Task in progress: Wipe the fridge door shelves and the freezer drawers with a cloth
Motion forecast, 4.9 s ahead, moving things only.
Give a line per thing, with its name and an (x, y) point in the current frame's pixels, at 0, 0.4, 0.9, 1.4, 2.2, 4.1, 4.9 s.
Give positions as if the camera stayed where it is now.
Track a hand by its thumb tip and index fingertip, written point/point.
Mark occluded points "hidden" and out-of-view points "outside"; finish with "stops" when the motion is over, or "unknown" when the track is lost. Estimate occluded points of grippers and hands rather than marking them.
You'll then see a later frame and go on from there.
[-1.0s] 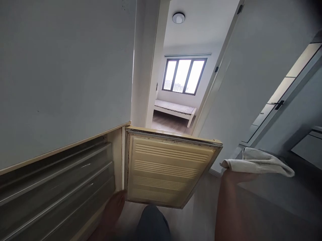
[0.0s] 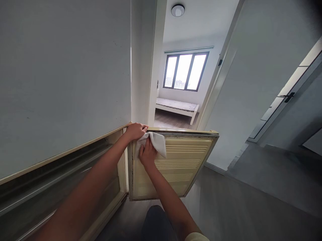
white cleaning cloth: (153, 142) (146, 141) (188, 143) (206, 148) (139, 153) (139, 160) (200, 164)
right hand: (142, 145)/(146, 138) (134, 148)/(135, 140) (179, 146)/(185, 139) (199, 148)/(208, 144) (133, 157)/(134, 149) (135, 166)/(135, 158) (193, 164)/(200, 158)

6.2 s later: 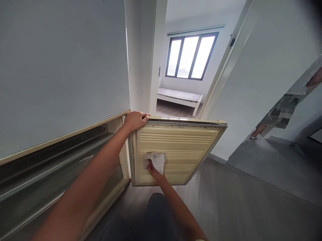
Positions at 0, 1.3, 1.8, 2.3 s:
white cleaning cloth: hidden (164, 163) (134, 167) hidden

